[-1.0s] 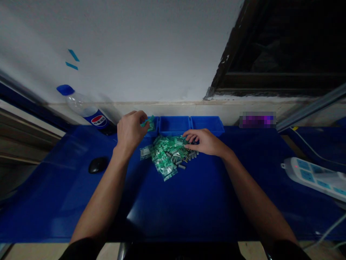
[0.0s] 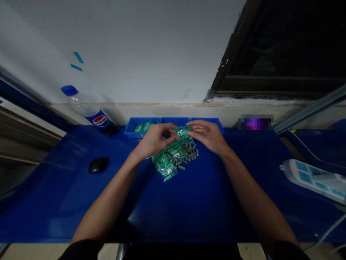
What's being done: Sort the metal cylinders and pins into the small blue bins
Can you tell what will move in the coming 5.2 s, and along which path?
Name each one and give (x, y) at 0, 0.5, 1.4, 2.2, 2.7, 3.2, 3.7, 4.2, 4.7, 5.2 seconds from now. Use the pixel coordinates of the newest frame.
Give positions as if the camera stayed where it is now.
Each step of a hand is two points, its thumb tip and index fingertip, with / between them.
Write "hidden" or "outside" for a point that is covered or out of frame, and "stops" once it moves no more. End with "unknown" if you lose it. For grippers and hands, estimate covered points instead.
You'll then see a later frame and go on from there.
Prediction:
small green plastic bag: (183, 134) (180, 133) (146, 127) (146, 127) (146, 127) hidden hidden hidden hidden hidden
small green plastic bag: hidden hidden (177, 147) (185, 145) (186, 142) (162, 126) (154, 130) (146, 127) (146, 127) hidden
small green plastic bag: hidden hidden hidden hidden hidden (171, 144) (171, 144) (173, 144) (176, 139) (179, 136)
left hand: (180, 138)/(180, 133) (176, 136)/(175, 134) (173, 138)/(173, 134) (176, 139)/(177, 134) (185, 142)/(183, 138) (162, 128)/(160, 128) (160, 134)/(162, 127) (167, 146)/(170, 143) (176, 143)/(176, 134) (179, 135)/(176, 134)
right hand: (188, 135)/(185, 127) (186, 138)/(185, 126) (185, 149)/(180, 143) (188, 146)/(183, 136) (190, 141)/(187, 128) (186, 141)/(184, 132) (180, 146)/(180, 139) (182, 148)/(175, 139) (184, 138)/(179, 139) (185, 135)/(184, 130)

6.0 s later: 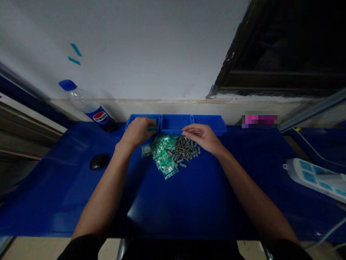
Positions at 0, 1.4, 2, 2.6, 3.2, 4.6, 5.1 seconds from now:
small green plastic bag: (164, 142) (176, 138) (151, 123) (149, 123) (149, 123) hidden hidden
small green plastic bag: hidden hidden (160, 150) (164, 150) (165, 150) (151, 122) (154, 125)
left hand: (154, 131)/(157, 129) (176, 141)/(178, 138) (144, 123)/(150, 121) (167, 151)/(173, 140) (165, 145)/(171, 141) (146, 120)/(150, 117) (157, 127)/(160, 123)
right hand: (183, 135)/(183, 133) (178, 143)/(180, 143) (180, 138)/(179, 137) (183, 134)/(182, 134) stops

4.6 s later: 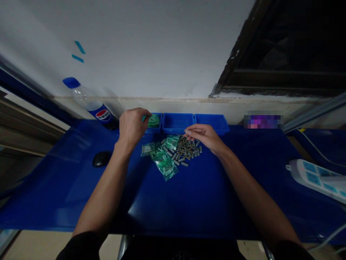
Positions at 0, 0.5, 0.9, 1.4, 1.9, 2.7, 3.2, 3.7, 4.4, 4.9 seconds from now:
small green plastic bag: (172, 142) (172, 142) (173, 144) (172, 145) (171, 136) (158, 119) (154, 120) (150, 120) (150, 120) hidden
small green plastic bag: (148, 149) (148, 149) (148, 149) (148, 149) (148, 149) (148, 149) (148, 149) (161, 146) (177, 142) (179, 138)
left hand: (147, 118)/(151, 115) (159, 126)/(162, 121) (170, 151)/(178, 141) (171, 150)/(174, 145) (170, 137)/(177, 133) (161, 121)/(163, 119) (149, 125)/(150, 121) (155, 150)/(164, 142) (180, 133)/(176, 133) (180, 136)/(177, 132)
right hand: (186, 133)/(185, 133) (185, 134)/(184, 134) (187, 132)/(186, 133) (187, 132)/(186, 132) (187, 133)/(186, 132) (185, 136)/(185, 134) (186, 135)/(184, 135) (185, 138)/(184, 136) (183, 142)/(181, 138) (185, 137)/(185, 137)

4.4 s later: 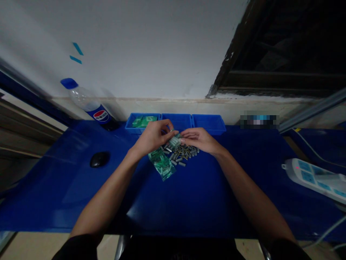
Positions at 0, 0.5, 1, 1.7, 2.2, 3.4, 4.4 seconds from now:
small green plastic bag: (174, 142) (176, 138) (162, 130) (147, 122) hidden hidden hidden
small green plastic bag: (156, 155) (156, 155) (156, 155) (155, 152) (179, 134) (146, 121) (146, 121)
small green plastic bag: (162, 162) (162, 162) (162, 162) (162, 162) (162, 162) (161, 160) (176, 136)

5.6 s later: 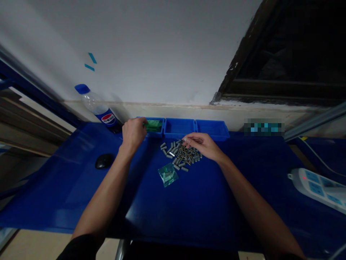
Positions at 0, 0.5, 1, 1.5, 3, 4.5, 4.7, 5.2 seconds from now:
small green plastic bag: (168, 175) (168, 175) (169, 174) (171, 158) (154, 124) (150, 124) stops
small metal cylinder: hidden hidden hidden hidden hidden (176, 142) (186, 147) (188, 132)
left hand: (144, 126)/(146, 123) (159, 138)/(163, 138) (162, 172)/(169, 164) (167, 151)/(166, 155) (146, 121)/(153, 119) (174, 144)/(177, 142) (185, 149)/(184, 141) (163, 146)/(167, 145)
right hand: (185, 141)/(183, 143) (186, 140)/(184, 143) (187, 140)/(184, 142) (185, 144)/(183, 145) (188, 141)/(187, 144) (193, 147)/(193, 146) (188, 150)/(188, 144) (187, 135)/(187, 131)

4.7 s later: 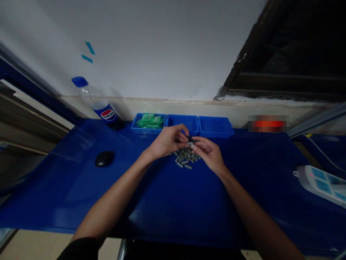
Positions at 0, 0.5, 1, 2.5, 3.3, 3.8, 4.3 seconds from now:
small metal cylinder: (190, 144) (192, 129) (193, 127) (193, 127) hidden hidden hidden
small metal cylinder: hidden hidden (183, 136) (187, 128) stops
small metal cylinder: hidden hidden hidden (186, 135) (193, 125) (188, 122) (188, 122)
small metal cylinder: hidden (169, 154) (169, 154) (169, 154) (172, 147) (173, 143) (188, 137)
left hand: (189, 146)/(188, 138) (165, 143)/(169, 143) (179, 138)/(182, 133) (184, 138)/(184, 134) (169, 154)/(173, 149) (170, 144)/(176, 146) (188, 138)/(186, 137)
right hand: (192, 147)/(191, 141) (190, 131)/(190, 127) (192, 136)/(190, 134) (192, 136)/(190, 134) (195, 132)/(193, 126) (197, 132)/(195, 129) (192, 137)/(190, 135)

